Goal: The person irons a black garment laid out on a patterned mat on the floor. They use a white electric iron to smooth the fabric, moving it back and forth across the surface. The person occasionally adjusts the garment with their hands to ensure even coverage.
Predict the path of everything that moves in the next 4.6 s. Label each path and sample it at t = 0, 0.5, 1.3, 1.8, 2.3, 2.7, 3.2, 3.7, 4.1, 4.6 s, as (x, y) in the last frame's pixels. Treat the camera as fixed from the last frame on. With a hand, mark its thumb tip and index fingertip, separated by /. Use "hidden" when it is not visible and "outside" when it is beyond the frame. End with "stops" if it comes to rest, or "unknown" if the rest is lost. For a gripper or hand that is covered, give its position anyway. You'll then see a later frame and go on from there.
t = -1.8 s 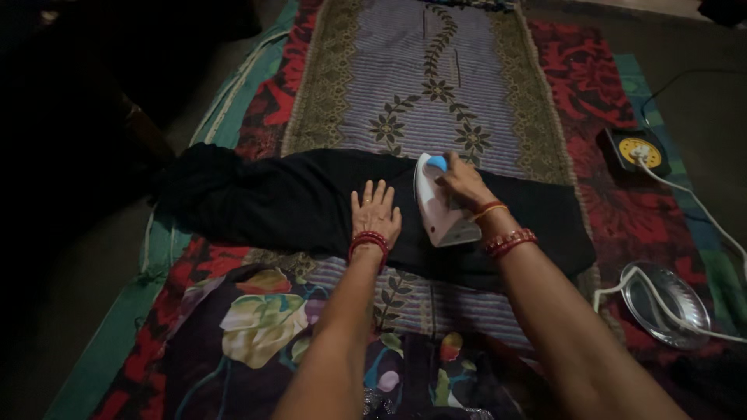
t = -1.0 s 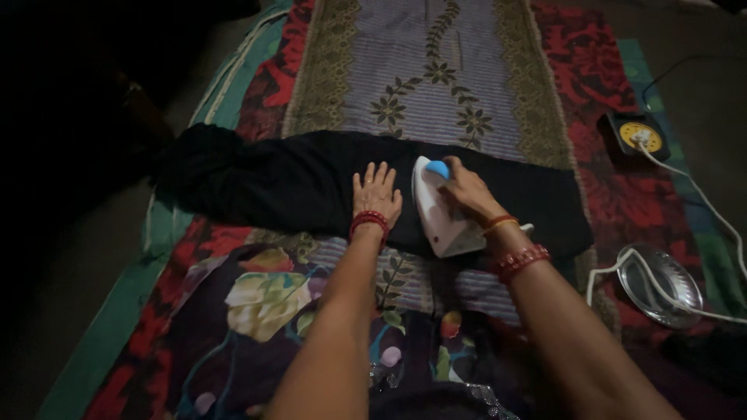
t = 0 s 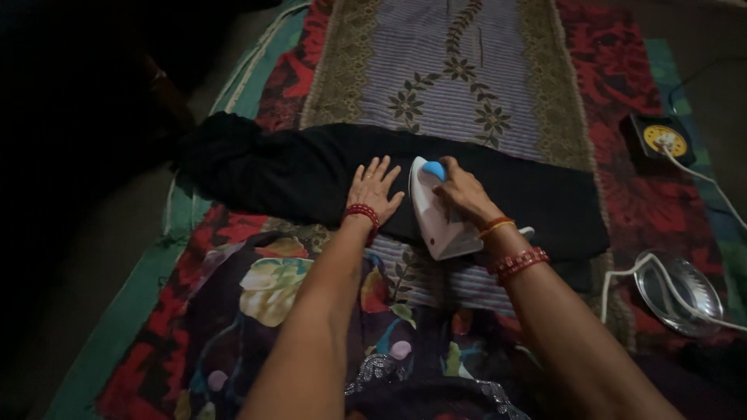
white electric iron with blue handle: (442, 210) (431, 202) (425, 183) (419, 180) (416, 186) (415, 187) (414, 191) (406, 190) (400, 187) (388, 187)
left hand: (401, 195)/(396, 166) (389, 187)/(385, 162) (391, 190)/(388, 166) (390, 182)/(382, 163) (391, 177)/(381, 159) (390, 176)/(380, 159) (383, 164)/(380, 154) (361, 172)/(356, 147) (345, 154)/(343, 142) (344, 154)/(342, 144)
right hand: (438, 191)/(443, 162) (427, 181)/(432, 153) (421, 160)/(424, 140) (414, 157)/(419, 133) (412, 162)/(417, 140) (409, 163)/(417, 144) (407, 166)/(413, 140) (401, 168)/(405, 142) (395, 166)/(397, 136) (380, 164)/(382, 134)

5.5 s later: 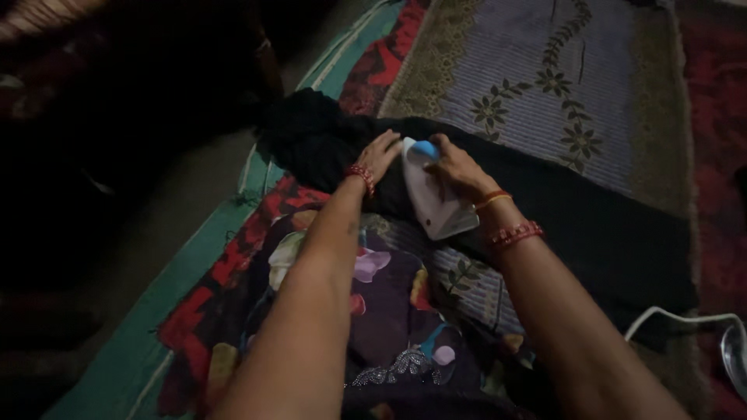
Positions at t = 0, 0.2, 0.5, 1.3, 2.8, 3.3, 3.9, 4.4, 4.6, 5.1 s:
white electric iron with blue handle: (435, 190) (429, 188) (424, 192) (416, 194) (400, 165) (412, 170) (423, 172) (447, 183) (461, 192) (490, 202)
left hand: (400, 145)/(398, 133) (387, 158)/(390, 135) (388, 152)/(385, 135) (349, 151)/(356, 136) (345, 123)/(355, 123) (368, 127)/(362, 130) (376, 140)/(361, 127) (401, 160)/(396, 132) (401, 164)/(397, 137) (435, 172)/(429, 143)
right hand: (429, 168)/(433, 140) (422, 163)/(424, 136) (413, 168)/(410, 139) (406, 170)/(407, 142) (391, 139)/(396, 114) (405, 145)/(413, 122) (419, 152)/(421, 129) (441, 163)/(437, 133) (456, 173)/(451, 143) (490, 185)/(481, 155)

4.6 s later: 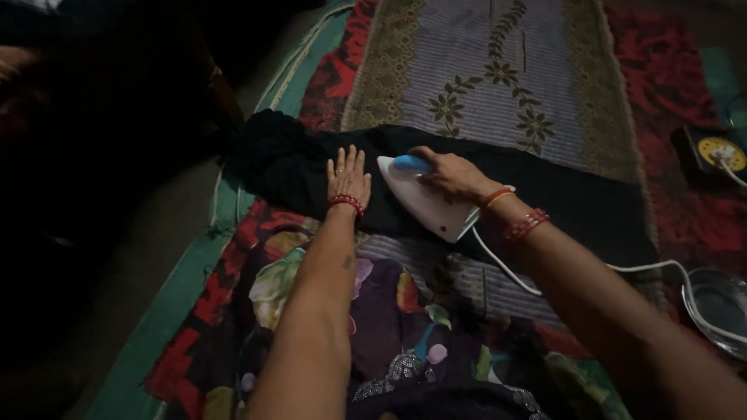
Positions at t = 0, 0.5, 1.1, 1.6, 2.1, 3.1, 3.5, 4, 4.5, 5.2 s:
white electric iron with blue handle: (427, 197) (457, 203) (458, 177) (476, 195) (480, 191) (491, 188) (481, 189) (473, 184) (488, 174) (495, 181)
left hand: (367, 176)/(359, 150) (402, 180)/(391, 153) (398, 182)/(390, 154) (398, 181)/(390, 153) (399, 180)/(391, 153) (498, 187)/(490, 162) (491, 175)/(487, 164) (486, 165)/(482, 160) (505, 151)/(502, 149) (510, 165)/(508, 160)
right hand: (420, 180)/(410, 151) (454, 187)/(441, 158) (455, 154)/(459, 132) (477, 160)/(475, 162) (494, 154)/(502, 154) (509, 157)/(505, 161) (527, 214)/(555, 194) (531, 211)/(563, 196) (528, 213)/(565, 200) (557, 223)/(593, 209)

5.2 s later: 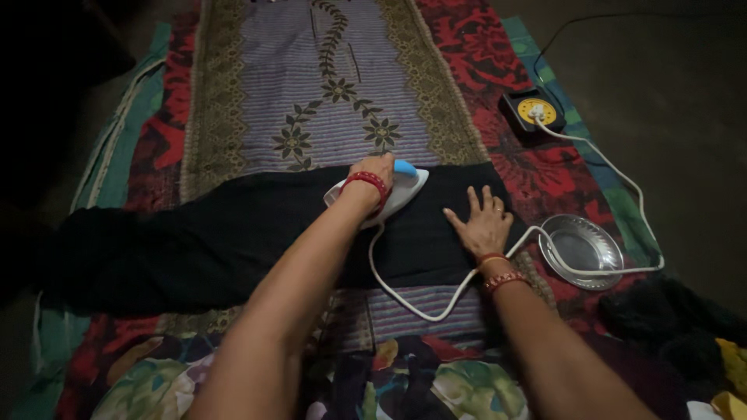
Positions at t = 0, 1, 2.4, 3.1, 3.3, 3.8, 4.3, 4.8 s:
white electric iron with blue handle: (378, 190) (421, 181) (447, 175) (460, 186) (461, 189) (451, 195) (446, 193) (445, 194)
left hand: (385, 171)/(384, 165) (433, 161)/(432, 156) (464, 164)/(460, 157) (476, 183)/(474, 170) (480, 168)/(475, 167) (468, 179)/(465, 174) (463, 175)/(460, 171) (463, 175)/(459, 171)
right hand: (446, 211)/(473, 188) (449, 208)/(483, 184) (483, 206)/(495, 191) (548, 176)/(514, 177) (558, 175)/(522, 175) (519, 206)/(518, 211) (534, 200)/(535, 202) (511, 232)/(509, 216)

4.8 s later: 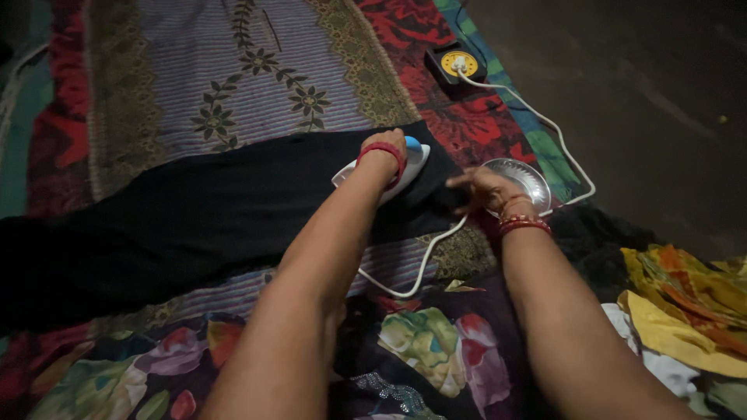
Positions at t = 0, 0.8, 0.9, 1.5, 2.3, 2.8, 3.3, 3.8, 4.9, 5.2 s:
white electric iron with blue handle: (384, 168) (382, 185) (384, 185) (384, 190) (373, 206) (370, 207) (356, 210) (331, 208) (350, 188) (352, 190)
left hand: (399, 147)/(395, 143) (392, 168)/(392, 157) (395, 163)/(394, 157) (396, 176)/(394, 164) (379, 198)/(387, 174) (377, 202)/(379, 182) (367, 198)/(359, 183) (340, 189)/(327, 179) (352, 165)/(346, 164) (355, 168)/(349, 166)
right hand: (450, 197)/(447, 181) (453, 181)/(451, 173) (454, 187)/(452, 179) (462, 193)/(464, 192) (454, 188)/(457, 186) (437, 194)/(452, 181) (428, 202)/(444, 187) (442, 207)/(453, 190) (445, 193)/(449, 195) (439, 210)/(452, 198)

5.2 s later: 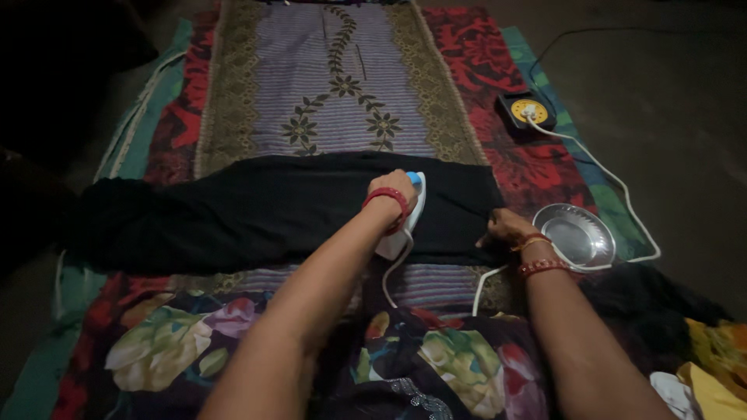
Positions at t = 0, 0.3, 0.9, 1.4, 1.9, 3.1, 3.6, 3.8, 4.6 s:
white electric iron with blue handle: (400, 210) (391, 195) (342, 201) (331, 208) (319, 216) (285, 220) (285, 216) (274, 227) (255, 222)
left hand: (406, 190)/(401, 188) (396, 173)/(391, 175) (344, 182)/(337, 181) (332, 191)/(327, 189) (320, 192)/(316, 192) (283, 195)/(277, 197) (282, 190)/(277, 192) (271, 199)/(262, 197) (246, 194)/(241, 193)
right hand: (481, 243)/(497, 233) (483, 246)/(500, 236) (487, 227)/(496, 229) (486, 221)/(493, 221) (366, 230)/(372, 199) (311, 229)/(323, 198) (311, 229)/(323, 197) (313, 229)/(326, 198) (318, 232)/(330, 202)

